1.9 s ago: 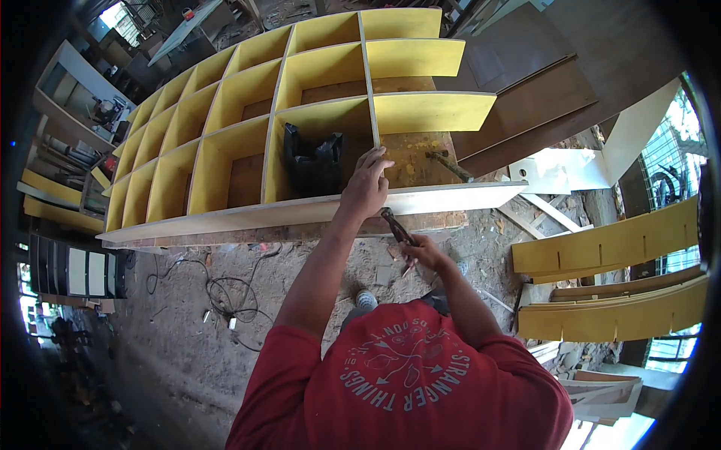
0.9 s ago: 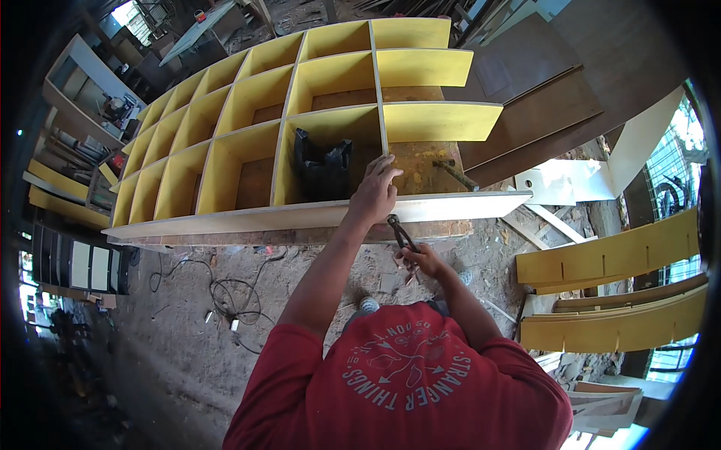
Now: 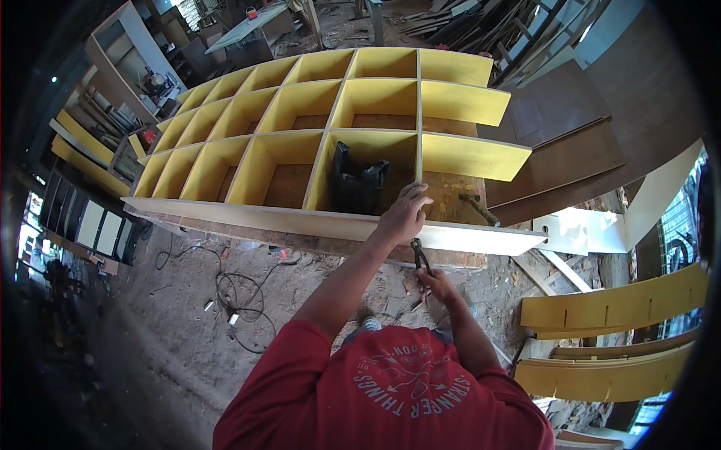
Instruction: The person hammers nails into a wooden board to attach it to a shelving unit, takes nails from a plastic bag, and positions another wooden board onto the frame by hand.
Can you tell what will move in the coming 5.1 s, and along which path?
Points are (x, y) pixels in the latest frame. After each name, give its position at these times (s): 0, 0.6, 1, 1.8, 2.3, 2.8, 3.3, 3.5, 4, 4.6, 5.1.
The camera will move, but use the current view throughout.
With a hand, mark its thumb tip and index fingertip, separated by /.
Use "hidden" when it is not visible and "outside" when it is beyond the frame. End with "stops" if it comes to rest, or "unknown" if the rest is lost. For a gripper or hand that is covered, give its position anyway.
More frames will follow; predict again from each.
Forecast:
metal pincers: (421, 260) (415, 268) (416, 270) (417, 265) (444, 261) (423, 270) (446, 219) (466, 190) (437, 203) stops
hammer: (479, 208) (479, 208) (479, 208) (479, 208) (479, 208) (479, 208) (479, 208) (479, 208) (473, 201) (462, 273) (426, 270)
left hand: (419, 209)/(429, 201) (420, 211)/(429, 205) (422, 211)/(430, 203) (421, 209)/(430, 201) (418, 217)/(427, 207) (411, 265)/(411, 262) (409, 267)/(411, 263) (406, 269)/(407, 268) (412, 250)/(408, 252) (414, 244)/(407, 247) (414, 244)/(409, 246)
right hand: (419, 269)/(417, 281) (413, 268)/(402, 279) (413, 268)/(406, 278) (412, 263)/(409, 270) (444, 270)/(448, 274) (428, 282)/(434, 276) (456, 230)/(454, 222) (457, 190)/(467, 198) (481, 215)/(485, 213) (474, 290)/(479, 283) (439, 282)/(440, 276)

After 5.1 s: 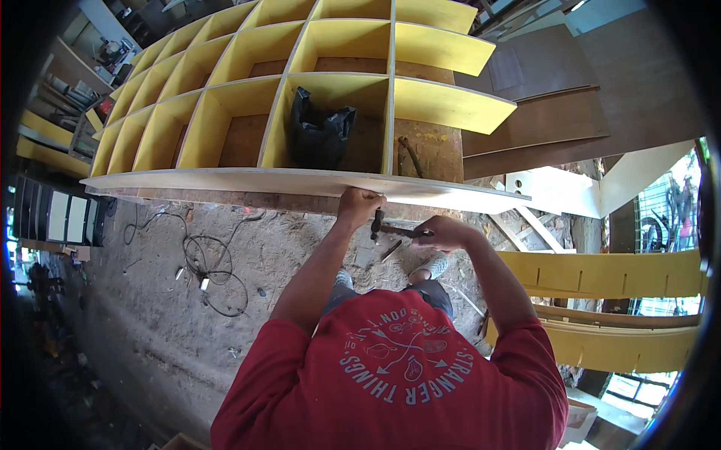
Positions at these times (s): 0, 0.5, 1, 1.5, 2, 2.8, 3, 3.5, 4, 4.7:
hammer: (399, 231) (400, 229) (404, 253) (399, 277) (401, 233) (396, 254) (408, 246) (428, 228) (356, 257) (345, 245)
left hand: (384, 201)/(379, 203) (385, 200)/(378, 202) (364, 163)/(352, 165) (360, 159)/(350, 162) (359, 161)/(350, 163) (362, 162)/(353, 168) (365, 162)/(353, 166) (383, 154)/(401, 143) (392, 153)/(394, 158) (395, 152)/(404, 159)
right hand: (414, 246)/(414, 238) (417, 244)/(416, 240) (424, 265)/(422, 257) (424, 276)/(418, 269) (423, 246)/(423, 240) (419, 265)/(421, 256) (417, 274)/(424, 267) (426, 250)/(417, 254) (340, 250)/(337, 244) (334, 241)/(328, 232)

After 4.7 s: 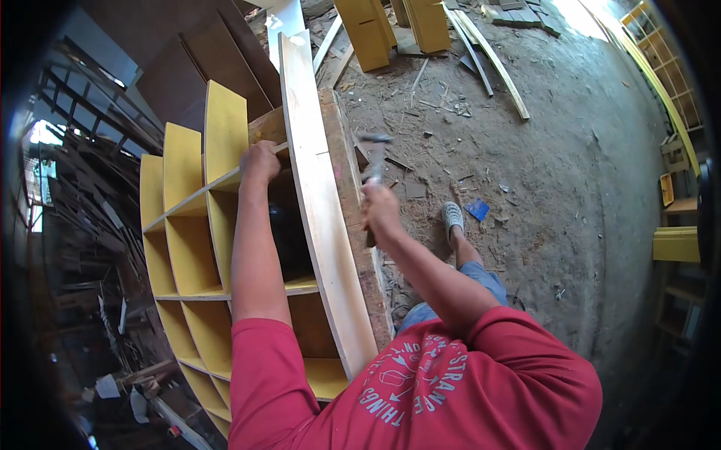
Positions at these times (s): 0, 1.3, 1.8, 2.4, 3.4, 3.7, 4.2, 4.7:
hammer: (375, 169) (438, 171) (375, 173) (382, 159) (351, 172) (367, 169) (408, 127) (206, 153)
left hand: (270, 157)/(275, 149) (269, 157)/(274, 152) (271, 144)/(274, 135) (268, 145)/(270, 140) (268, 146)/(269, 139) (271, 160)/(269, 135) (283, 257)/(264, 242) (298, 242)/(284, 246)
right hand: (375, 181)/(367, 192) (423, 170)/(411, 176) (359, 183)/(359, 192) (377, 170)/(374, 183) (338, 196)/(347, 200) (367, 202)/(376, 203) (414, 166)/(418, 161) (237, 176)/(236, 170)

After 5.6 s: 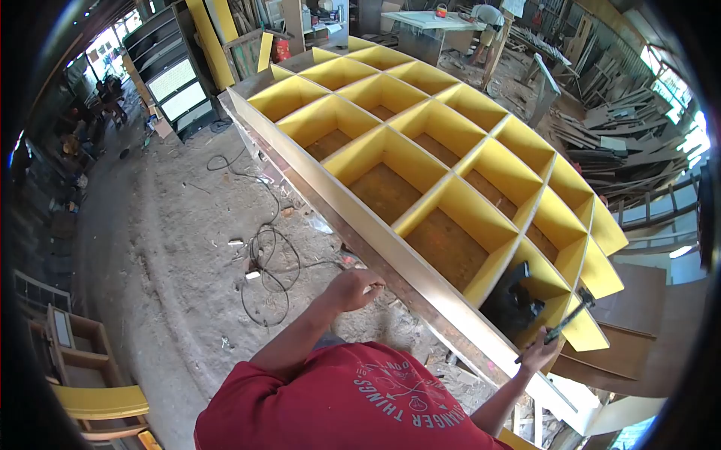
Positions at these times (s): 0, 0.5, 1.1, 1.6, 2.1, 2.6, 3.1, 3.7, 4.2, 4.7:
hammer: (566, 321) (383, 184) (246, 97) (283, 92) (283, 113) (274, 106) (242, 100) (180, 98) (190, 79) (209, 62)
black plastic bag: (514, 301) (514, 301) (514, 301) (514, 301) (514, 301) (527, 295) (402, 28) (242, 31) (233, 65) (234, 60)
left hand: (381, 291)/(380, 285) (289, 231)/(292, 226) (255, 128)/(260, 123) (289, 116)/(293, 114) (275, 133)/(278, 132) (270, 133)/(266, 132) (245, 130)/(244, 130) (184, 121)/(184, 121) (188, 96)/(188, 97) (206, 76)/(207, 76)
right hand: (545, 328)/(545, 331) (401, 234)/(408, 235) (258, 136)/(265, 126) (280, 135)/(293, 134) (404, 140)/(408, 141) (526, 277)/(526, 283) (414, 30)/(427, 31) (266, 11)/(268, 10) (232, 69)/(235, 71) (232, 63)/(236, 65)

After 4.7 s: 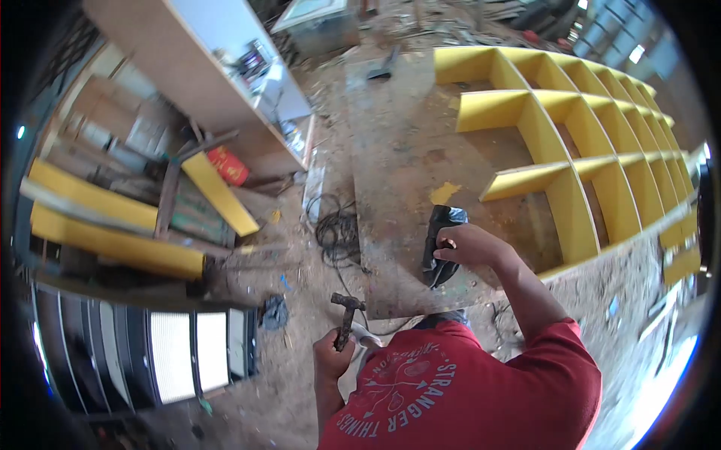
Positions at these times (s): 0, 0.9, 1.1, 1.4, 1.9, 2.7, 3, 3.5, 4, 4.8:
hammer: (346, 322) (339, 248) (347, 231) (373, 203) (377, 178) (382, 181) (378, 172) (368, 148) stops
black plastic bag: (442, 243) (416, 248) (399, 244) (385, 237) (373, 239) (378, 239) (382, 238) (375, 224) stops
left hand: (354, 338)/(348, 334) (335, 258)/(329, 251) (343, 243)/(337, 235) (365, 216)/(362, 205) (376, 187)/(379, 181) (371, 182)/(382, 177) (369, 174)/(381, 173) (442, 122)/(446, 114) (468, 111)/(469, 111) (420, 111)/(422, 112)
right hand: (440, 254)/(445, 245) (410, 275)/(422, 260) (399, 275)/(405, 264) (382, 255)/(393, 262) (366, 250)/(377, 261) (371, 248)/(380, 259) (370, 245)/(381, 258) (436, 191)/(453, 208) (498, 166)/(498, 179) (442, 174)/(441, 186)

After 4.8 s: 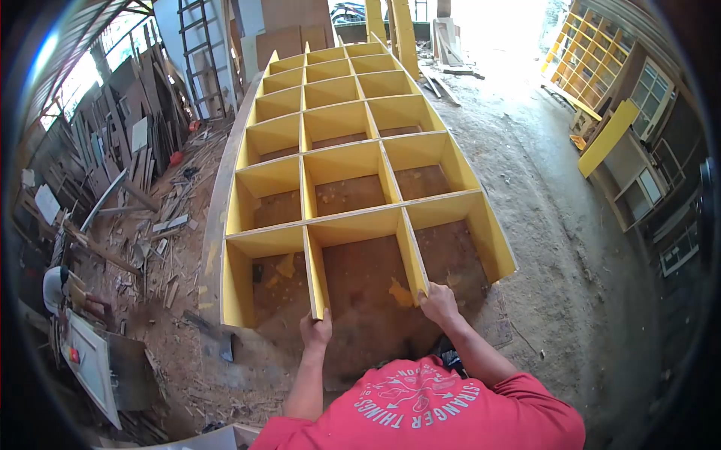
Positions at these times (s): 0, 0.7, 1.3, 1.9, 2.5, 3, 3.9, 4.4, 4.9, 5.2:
hammer: (376, 366) (376, 366) (372, 382) (310, 429) (150, 379) (144, 334) (139, 352) stops
black plastic bag: (449, 355) (448, 349) (440, 361) (347, 387) (225, 331) (208, 279) (208, 279) (213, 278) (203, 292) (175, 322)
left hand: (327, 310)/(323, 307) (361, 375)/(343, 360) (370, 391)/(358, 388) (330, 426)/(330, 428) (198, 385)/(203, 390) (197, 335)/(198, 338) (213, 318)/(189, 307) (203, 275)/(175, 269) (180, 295)/(177, 292) (148, 341)/(146, 331)
right hand: (421, 289)/(427, 291) (437, 374)/(446, 341) (434, 380)/(434, 373) (335, 392)/(325, 386) (184, 332)/(182, 325) (214, 339)/(216, 330) (275, 381)/(276, 371) (285, 384)/(287, 373) (271, 375)/(272, 364) (227, 369)/(224, 356)

